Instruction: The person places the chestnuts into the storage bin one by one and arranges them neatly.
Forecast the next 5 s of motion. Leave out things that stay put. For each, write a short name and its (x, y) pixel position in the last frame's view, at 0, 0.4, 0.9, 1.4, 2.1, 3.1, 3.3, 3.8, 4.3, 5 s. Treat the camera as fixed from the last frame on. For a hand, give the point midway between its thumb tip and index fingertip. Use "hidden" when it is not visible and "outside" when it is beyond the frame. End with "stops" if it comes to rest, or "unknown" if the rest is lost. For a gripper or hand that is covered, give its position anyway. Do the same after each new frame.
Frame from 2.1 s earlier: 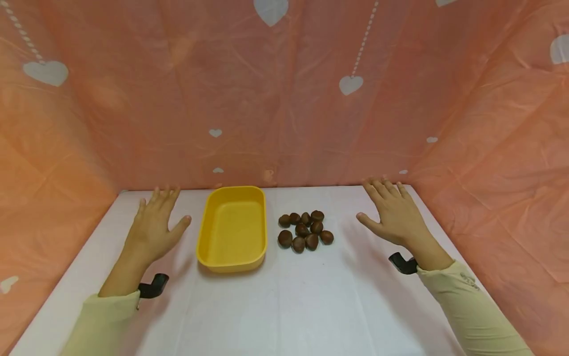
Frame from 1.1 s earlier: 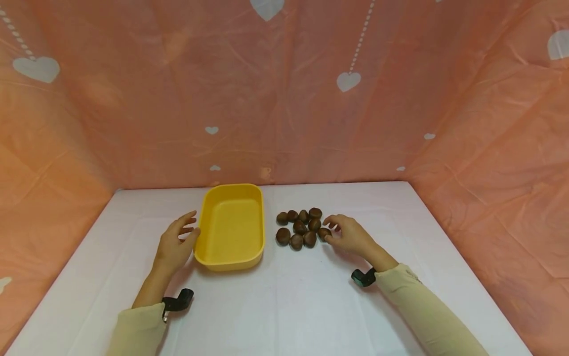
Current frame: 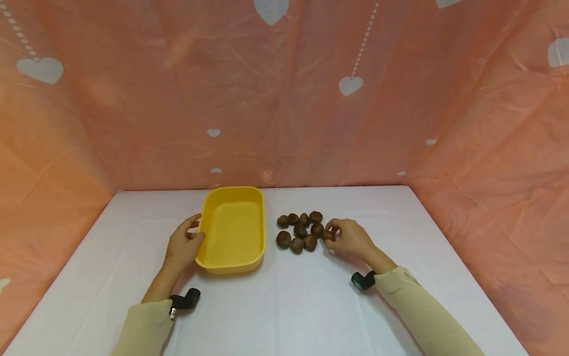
brown chestnut: (328, 236) (322, 227) (297, 222) (265, 229) (250, 245) (250, 252) stops
right hand: (323, 238) (316, 228) (293, 224) (262, 232) (245, 247) (244, 251) (245, 243) (266, 233) (288, 241) (293, 247)

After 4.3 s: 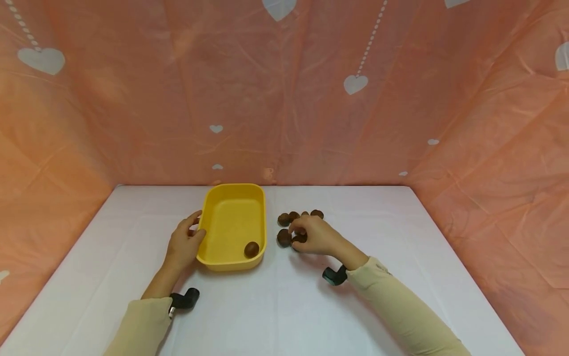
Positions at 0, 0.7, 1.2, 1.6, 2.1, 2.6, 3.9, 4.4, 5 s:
brown chestnut: (297, 243) (297, 244) (298, 243) (297, 244) (296, 237) (287, 225) (254, 228) (253, 232) (252, 235)
right hand: (289, 239) (294, 246) (292, 246) (292, 246) (292, 240) (281, 229) (247, 230) (247, 237) (247, 238)

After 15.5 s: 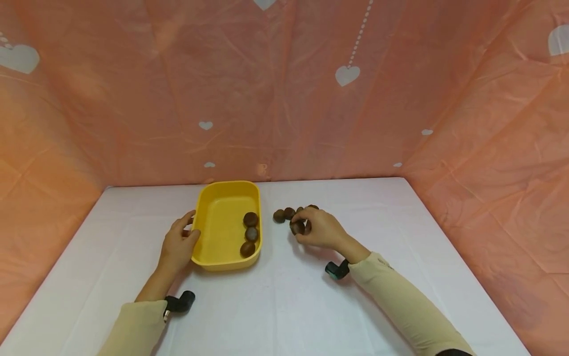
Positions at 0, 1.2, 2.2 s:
brown chestnut: (299, 226) (274, 206) (251, 197)
right hand: (292, 230) (267, 207) (244, 198)

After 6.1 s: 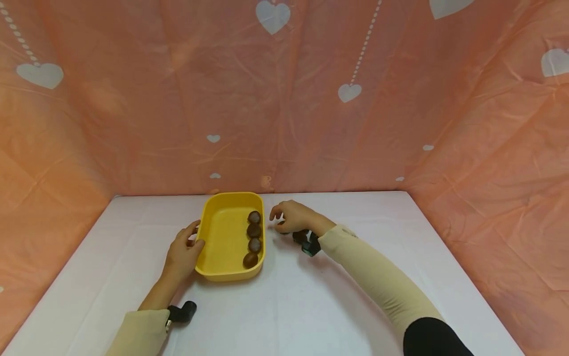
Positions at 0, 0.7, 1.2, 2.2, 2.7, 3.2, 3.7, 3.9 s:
brown chestnut: (282, 228) (282, 225) (282, 224) (282, 224) (271, 220) (252, 233) (241, 247) (239, 249)
right hand: (270, 226) (276, 227) (276, 227) (277, 224) (266, 220) (248, 234) (235, 248) (234, 251)

